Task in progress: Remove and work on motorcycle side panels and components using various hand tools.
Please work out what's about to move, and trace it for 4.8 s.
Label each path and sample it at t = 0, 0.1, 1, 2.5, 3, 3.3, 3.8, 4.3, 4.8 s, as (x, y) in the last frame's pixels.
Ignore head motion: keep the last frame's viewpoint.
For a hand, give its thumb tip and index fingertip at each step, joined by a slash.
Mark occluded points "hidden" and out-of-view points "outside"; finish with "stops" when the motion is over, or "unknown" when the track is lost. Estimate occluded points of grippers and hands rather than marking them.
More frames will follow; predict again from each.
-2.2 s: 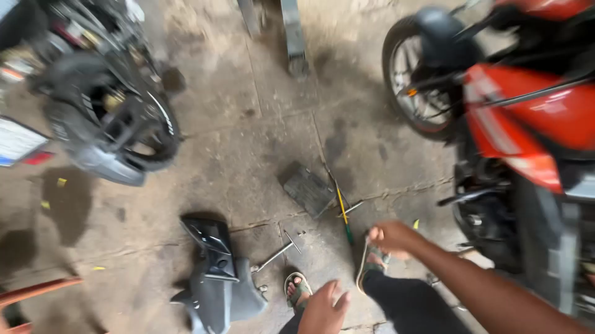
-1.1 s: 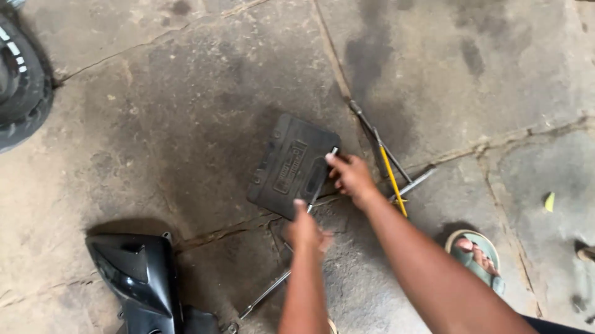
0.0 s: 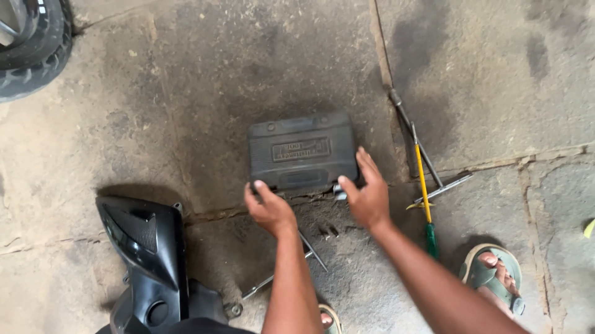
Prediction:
black socket set case: (302, 153) (302, 152) (310, 118) (283, 88) stops
black-handled socket driver: hidden hidden (325, 159) (300, 143) (302, 137) (304, 135) (298, 130) (293, 131) (251, 157)
chrome sliding T-bar: hidden hidden (324, 171) (323, 148) (325, 115) (328, 113) (319, 109) (306, 113) (256, 147)
left hand: (260, 180)/(249, 183) (238, 164)/(241, 162) (263, 146)/(243, 131) (282, 159)/(281, 154) (291, 154)/(287, 147) (294, 151)/(289, 146) (285, 145)/(277, 140) (286, 147)/(274, 146) (239, 165)/(230, 158)
right hand: (340, 182)/(358, 154) (342, 170)/(357, 146) (348, 168)/(364, 145) (326, 153)/(341, 152) (327, 130)/(321, 117) (328, 131)/(323, 115) (322, 122)/(316, 109) (310, 119)/(305, 115) (262, 74)/(269, 67)

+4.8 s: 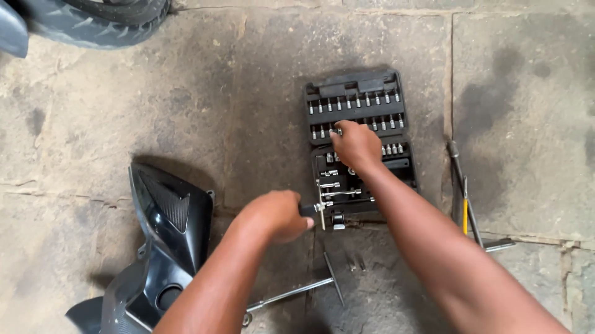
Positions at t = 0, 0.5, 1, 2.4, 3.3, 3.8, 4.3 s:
black-handled socket driver: (305, 211) (311, 181) (316, 166) (304, 190) (436, 243) outside outside
chrome sliding T-bar: (321, 205) (320, 162) (328, 145) (314, 171) hidden hidden outside
left hand: (309, 225)/(295, 214) (320, 190)/(312, 184) (324, 176)/(321, 169) (323, 199)/(315, 207) (509, 238)/(495, 262) unknown
right hand: (332, 133)/(336, 127) (324, 146)/(326, 151) (366, 143)/(361, 144) (361, 102)/(370, 96) (546, 281)/(533, 256) unknown

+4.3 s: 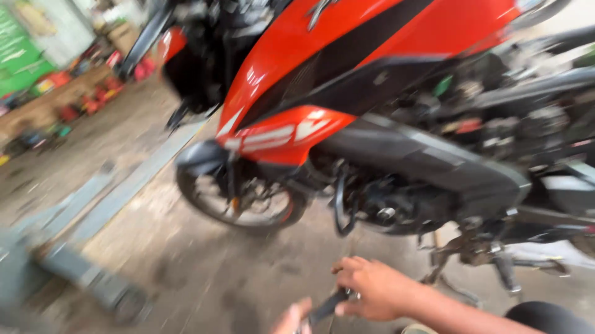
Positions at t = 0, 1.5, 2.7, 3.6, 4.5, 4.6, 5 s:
black-handled socket driver: (325, 308) (301, 328) outside (434, 190) (441, 147) (439, 148) (428, 151)
chrome sliding T-bar: (353, 294) (342, 326) outside hidden hidden hidden hidden
right hand: (340, 315)/(337, 290) (317, 332)/(313, 317) outside/(322, 326) (433, 216)/(438, 194) (423, 147)/(432, 145) (414, 155)/(429, 148) (407, 181)/(434, 170)

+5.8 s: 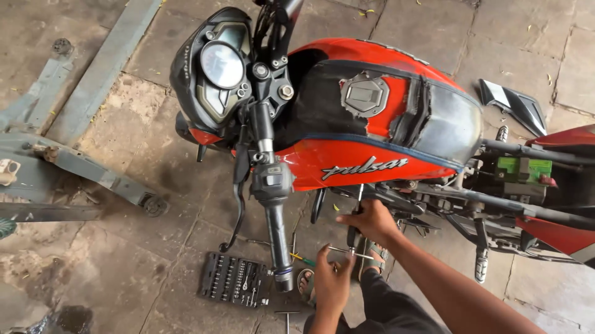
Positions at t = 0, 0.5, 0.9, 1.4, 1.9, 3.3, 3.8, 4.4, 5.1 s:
black-handled socket driver: (356, 221) (351, 227) (355, 224) (356, 214) (357, 215) (356, 231) (357, 235) (349, 235) (363, 225)
chrome sliding T-bar: (351, 252) (348, 255) (350, 253) (355, 258) (345, 269) (357, 255) (356, 255) (344, 255) (356, 250)
left hand: (354, 257)/(326, 242) (331, 244)/(348, 260) (316, 229)/(317, 238) (361, 232)/(349, 220) (365, 232)/(347, 223) (361, 210)/(365, 213) (362, 210)/(366, 211) (363, 213)/(360, 219) (374, 221)/(359, 219)
right hand: (338, 218)/(354, 219) (340, 203)/(349, 212) (353, 205)/(350, 204) (352, 199)/(352, 200) (355, 192)/(357, 190) (358, 188)/(352, 190) (362, 189)/(355, 187) (356, 190)/(356, 189) (361, 185)/(364, 185)

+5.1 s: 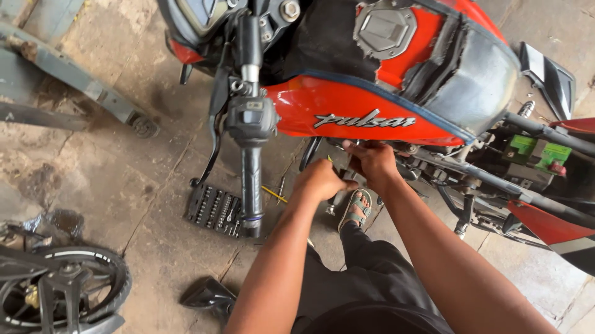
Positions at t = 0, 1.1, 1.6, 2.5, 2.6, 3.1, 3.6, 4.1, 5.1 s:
black-handled socket driver: (342, 186) (338, 187) (346, 189) (335, 193) (336, 192) (344, 189) (342, 193) (342, 196) (337, 201)
chrome sliding T-bar: (331, 210) (331, 206) (342, 213) (326, 209) (333, 212) (334, 213) (336, 215) (337, 216) (329, 238)
left hand: (355, 184)/(339, 179) (346, 158)/(340, 154) (346, 160)/(341, 154) (354, 154)/(350, 161) (355, 153)/(349, 157) (358, 166)/(353, 164) (357, 162)/(359, 169) (355, 158)/(356, 157) (346, 182)/(349, 183)
right hand: (348, 144)/(351, 145) (351, 140)/(356, 137) (349, 139)/(353, 141) (365, 138)/(359, 140) (366, 138)/(361, 140) (357, 142)/(361, 140) (360, 144)/(358, 140) (370, 141)/(361, 142) (362, 162)/(353, 152)

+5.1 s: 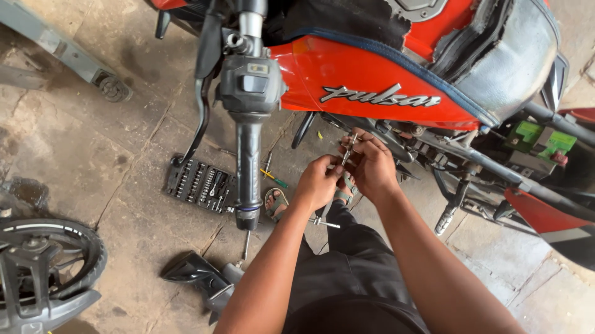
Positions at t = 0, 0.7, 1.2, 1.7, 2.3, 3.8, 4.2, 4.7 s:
black-handled socket driver: (332, 186) (297, 206) (282, 163) (273, 150) (283, 142) hidden hidden hidden
chrome sliding T-bar: (323, 223) (305, 233) (291, 186) (285, 162) (283, 158) hidden hidden hidden
yellow screwdriver with green handle: (267, 174) (267, 174) (267, 174) (267, 174) (267, 174) (292, 160) (310, 178) (315, 172)
small panel bolt: (355, 138) (334, 149) hidden hidden hidden hidden hidden hidden
left hand: (342, 167)/(345, 168) (291, 177)/(296, 177) (272, 145)/(277, 148) (260, 135)/(265, 139) (262, 129)/(260, 124) (298, 179)/(297, 161) (318, 186)/(318, 169) (323, 198)/(319, 188)
right hand: (359, 146)/(351, 135) (334, 153)/(332, 152) (309, 166)/(311, 163) (293, 141)/(293, 137) (295, 155)/(298, 155) (354, 180)/(353, 169) (354, 192)/(351, 181) (362, 182)/(356, 168)

